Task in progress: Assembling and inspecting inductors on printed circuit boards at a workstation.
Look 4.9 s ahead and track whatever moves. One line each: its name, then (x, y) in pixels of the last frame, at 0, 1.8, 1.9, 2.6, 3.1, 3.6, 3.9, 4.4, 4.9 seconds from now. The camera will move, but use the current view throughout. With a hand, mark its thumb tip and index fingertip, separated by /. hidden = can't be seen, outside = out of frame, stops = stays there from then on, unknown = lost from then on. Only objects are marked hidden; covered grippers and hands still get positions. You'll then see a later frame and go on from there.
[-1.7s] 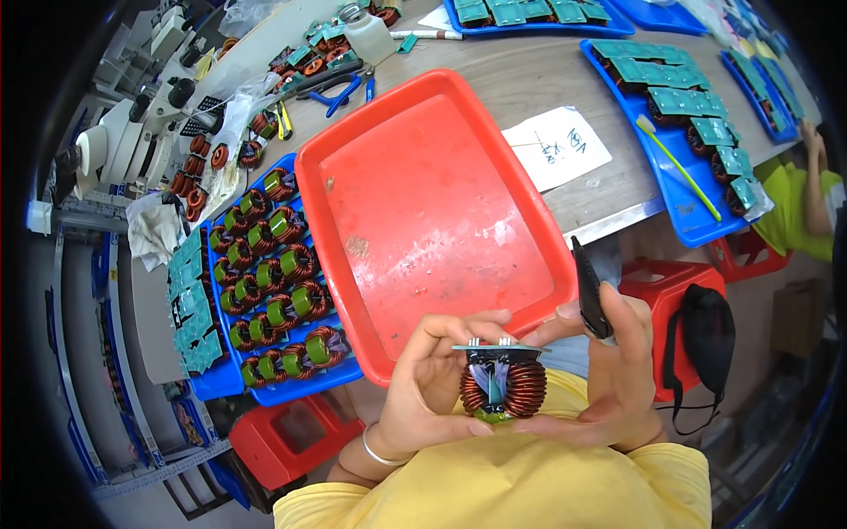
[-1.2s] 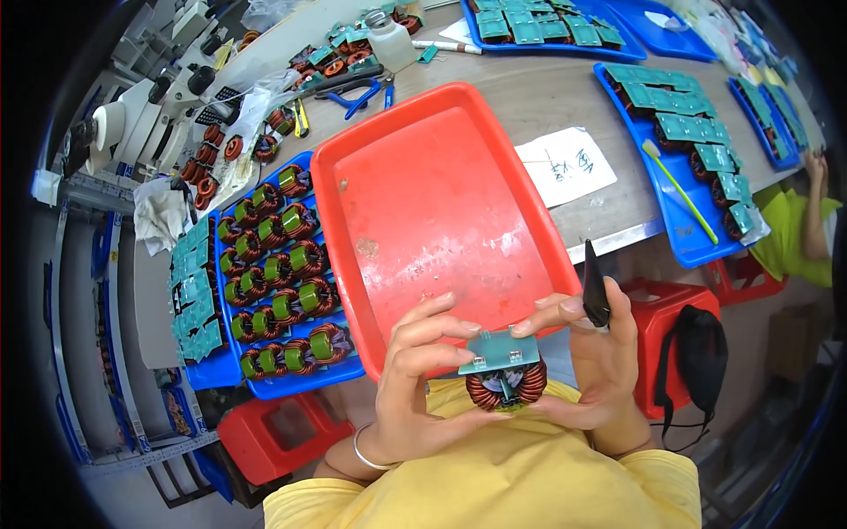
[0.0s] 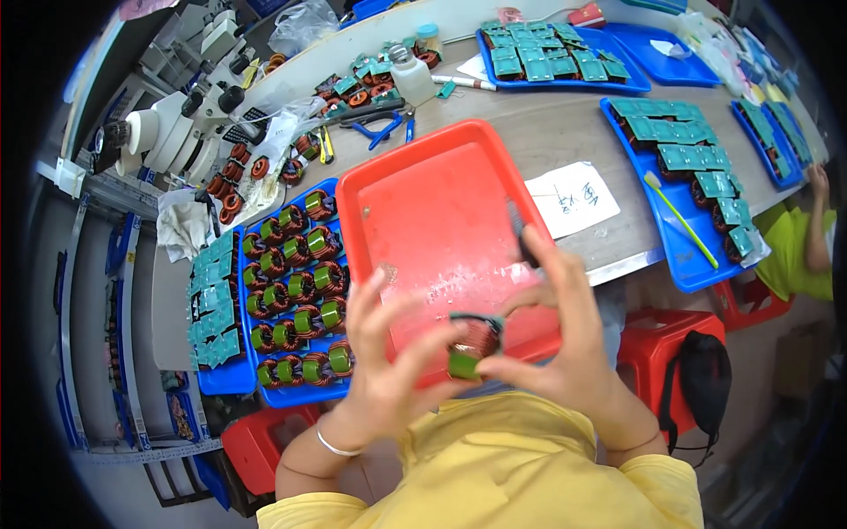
black tweezers: (521, 235) (578, 193) (566, 206) (583, 294) (604, 311) (566, 317) (601, 294) (555, 311) (564, 312)
copper coil inductor on green board: (472, 346) (370, 201) stops
copper coil inductor on green board: (674, 160) (563, 323) (555, 334) (510, 373) (512, 388) (507, 385) (491, 382) stops
left hand: (460, 367)/(453, 327) (533, 374)/(524, 303) (543, 377)/(535, 306) (518, 419)/(503, 337) (518, 442)/(515, 353) (503, 416)/(494, 337) (502, 428)/(481, 328) (497, 422)/(484, 347) (493, 434)/(477, 344)
right hand: (489, 364)/(535, 236) (581, 341)/(594, 173) (568, 368)/(572, 191) (516, 412)/(582, 285) (514, 423)/(606, 307) (507, 415)/(574, 314) (526, 422)/(611, 284) (498, 423)/(555, 305) (495, 426)/(561, 307)

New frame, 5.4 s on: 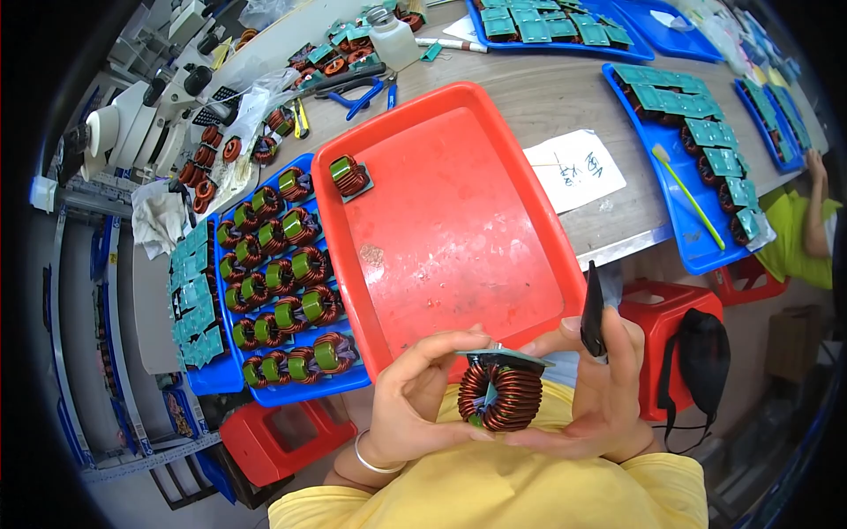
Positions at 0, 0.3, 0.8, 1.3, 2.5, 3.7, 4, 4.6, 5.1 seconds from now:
black tweezers: (593, 311) (595, 305) (568, 293) (597, 312) (541, 393) (538, 382) (536, 383) (533, 381) (527, 374)
left hand: (491, 441)/(475, 337) (487, 445)/(475, 339) (497, 419)/(474, 345) (501, 445)/(472, 346) (515, 432)/(472, 365) (518, 436)/(474, 372) (519, 436)/(473, 373) (518, 423)/(479, 367) (516, 411)/(479, 352)
right hand: (500, 434)/(587, 313) (497, 436)/(589, 307) (503, 418)/(570, 285) (501, 440)/(590, 309) (548, 414)/(560, 388) (549, 402)/(555, 380) (549, 399)/(554, 380) (545, 401)/(550, 379) (536, 397)/(543, 375)

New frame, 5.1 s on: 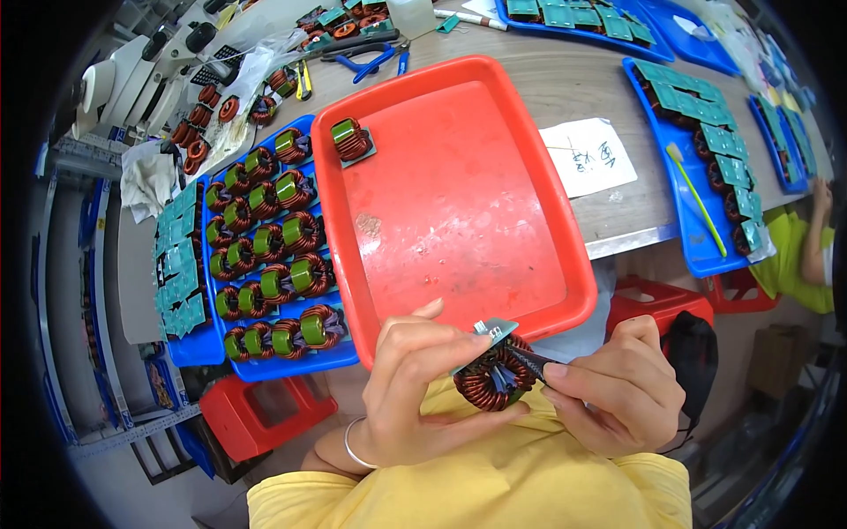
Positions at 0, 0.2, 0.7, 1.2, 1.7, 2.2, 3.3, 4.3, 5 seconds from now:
black tweezers: (535, 364) (525, 380) (548, 260) (500, 224) (714, 194) hidden (569, 179) (560, 393) (523, 383)
copper coil inductor on green board: (494, 369) (492, 367) (490, 354) (451, 337) (383, 121) (398, 126) stops
copper coil inductor on green board: (724, 173) (724, 173) (724, 173) (724, 173) (724, 173) hidden (533, 327) (498, 379) (495, 375)
left hand: (517, 402)/(488, 337) (513, 410)/(475, 339) (499, 413)/(469, 313) (453, 368)/(443, 309) (393, 137)/(366, 103) (366, 196)/(347, 137) (526, 356)/(521, 284) (510, 420)/(480, 340) (509, 407)/(479, 350)
right hand: (541, 388)/(554, 366) (538, 395)/(553, 366) (496, 401)/(548, 253) (469, 357)/(511, 213) (682, 238)/(720, 194) (713, 188)/(729, 147) (561, 318)/(570, 167) (539, 415)/(577, 382) (533, 396)/(540, 386)

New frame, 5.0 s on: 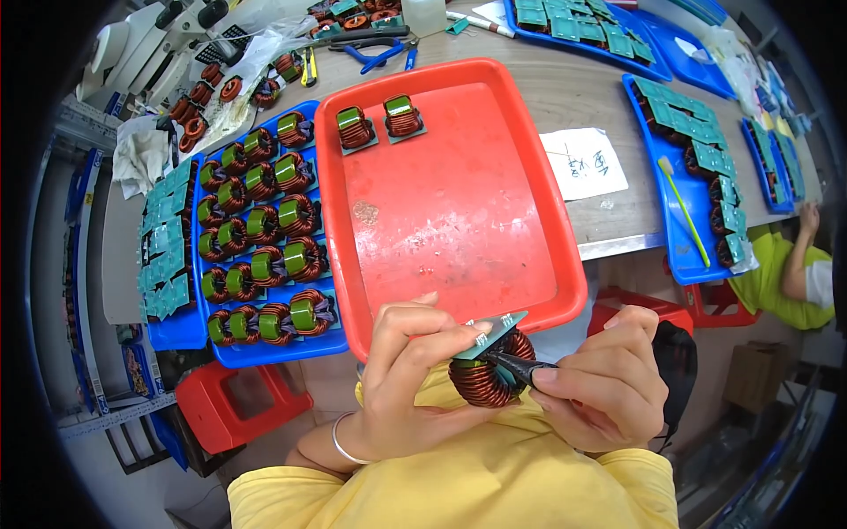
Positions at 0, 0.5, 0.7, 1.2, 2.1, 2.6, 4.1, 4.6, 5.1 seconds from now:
black tweezers: (523, 369) (523, 367) (523, 366) (564, 289) (595, 308) (600, 312) (550, 305) (570, 321) (575, 312)
copper coil inductor on green board: (491, 364) (490, 363) (489, 362) (496, 373) (503, 392) (506, 393) (487, 380) (499, 366) (504, 361)
left hand: (503, 397)/(480, 335) (503, 396)/(481, 330) (503, 394)/(480, 328) (490, 427)/(481, 322) (500, 451)/(481, 340) (502, 446)/(492, 336) (507, 434)/(485, 327) (471, 370)/(503, 322) (479, 360)/(506, 315)

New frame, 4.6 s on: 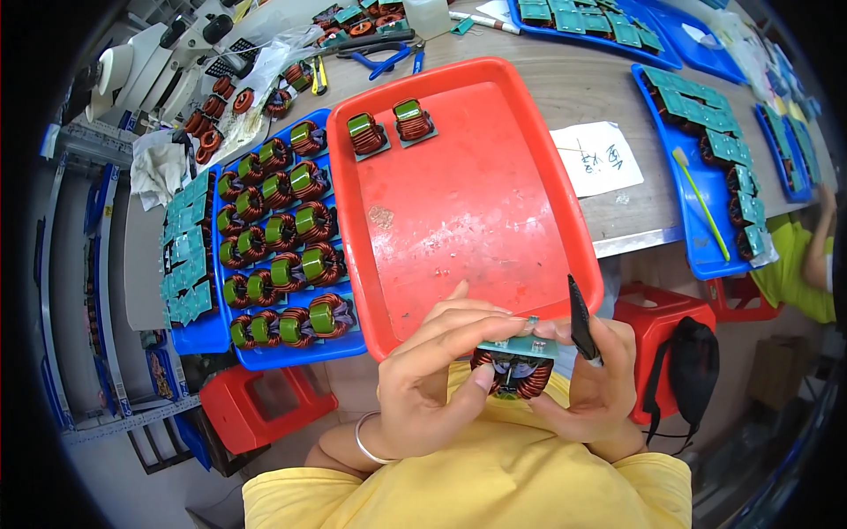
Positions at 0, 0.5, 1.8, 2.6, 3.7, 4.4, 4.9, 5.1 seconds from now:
black tweezers: (582, 321) (588, 312) (606, 314) (547, 226) (764, 190) (755, 179) (600, 186) (563, 206)
copper coil inductor on green board: (512, 366) (517, 361) (516, 379) (482, 326) (370, 178) (378, 181) stops
copper coil inductor on green board: (744, 209) (744, 209) (744, 209) (744, 209) (744, 209) (725, 198) (567, 321) (531, 343)
left hand: (483, 370)/(514, 323) (491, 361)/(516, 316) (510, 440)/(494, 315) (472, 360)/(487, 313) (359, 197)/(348, 156) (357, 280)/(344, 223) (542, 348)/(536, 262) (524, 378)/(522, 304)
right hand: (519, 389)/(579, 315) (524, 386)/(589, 308) (519, 420)/(612, 315) (506, 345)/(550, 225) (737, 212)/(767, 191) (720, 202)/(757, 176) (589, 320)/(602, 176) (556, 335)/(567, 198)

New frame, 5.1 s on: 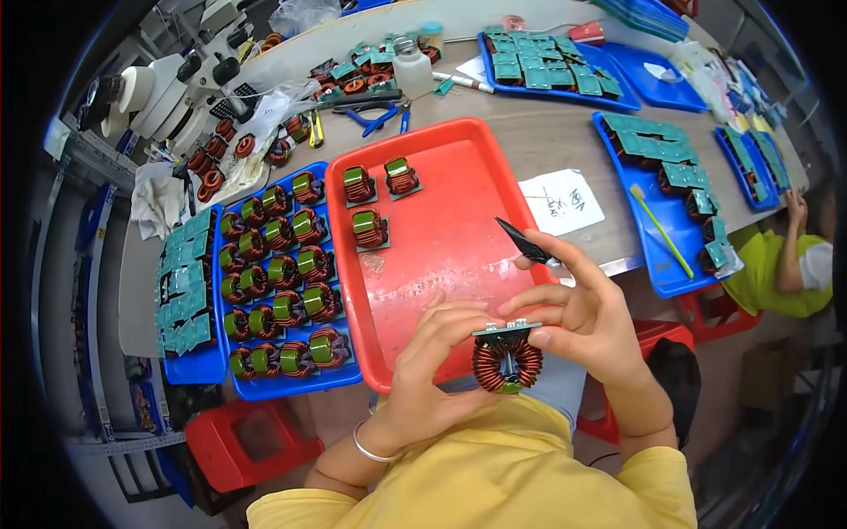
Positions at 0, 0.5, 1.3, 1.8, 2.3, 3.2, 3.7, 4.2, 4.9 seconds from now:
black tweezers: (525, 243) (558, 302) (556, 313) (592, 330) (580, 327) (560, 306) (551, 320) (587, 317) (582, 322)
copper coil inductor on green board: (507, 356) (502, 370) (507, 386) (515, 388) (512, 390) (491, 381) (499, 383) (508, 381) (517, 383)
left hand: (504, 392)/(497, 325) (499, 399)/(493, 331) (518, 450)/(490, 357) (514, 435)/(497, 332) (510, 440)/(496, 347) (504, 422)/(489, 333) (500, 427)/(485, 339) (501, 426)/(485, 338) (507, 438)/(490, 344)
right hand: (526, 345)/(529, 238) (516, 400)/(558, 295) (525, 421)/(559, 304) (516, 421)/(597, 320) (510, 420)/(576, 323) (517, 418)/(565, 301) (504, 418)/(549, 313) (507, 417)/(584, 309) (512, 414)/(581, 320)

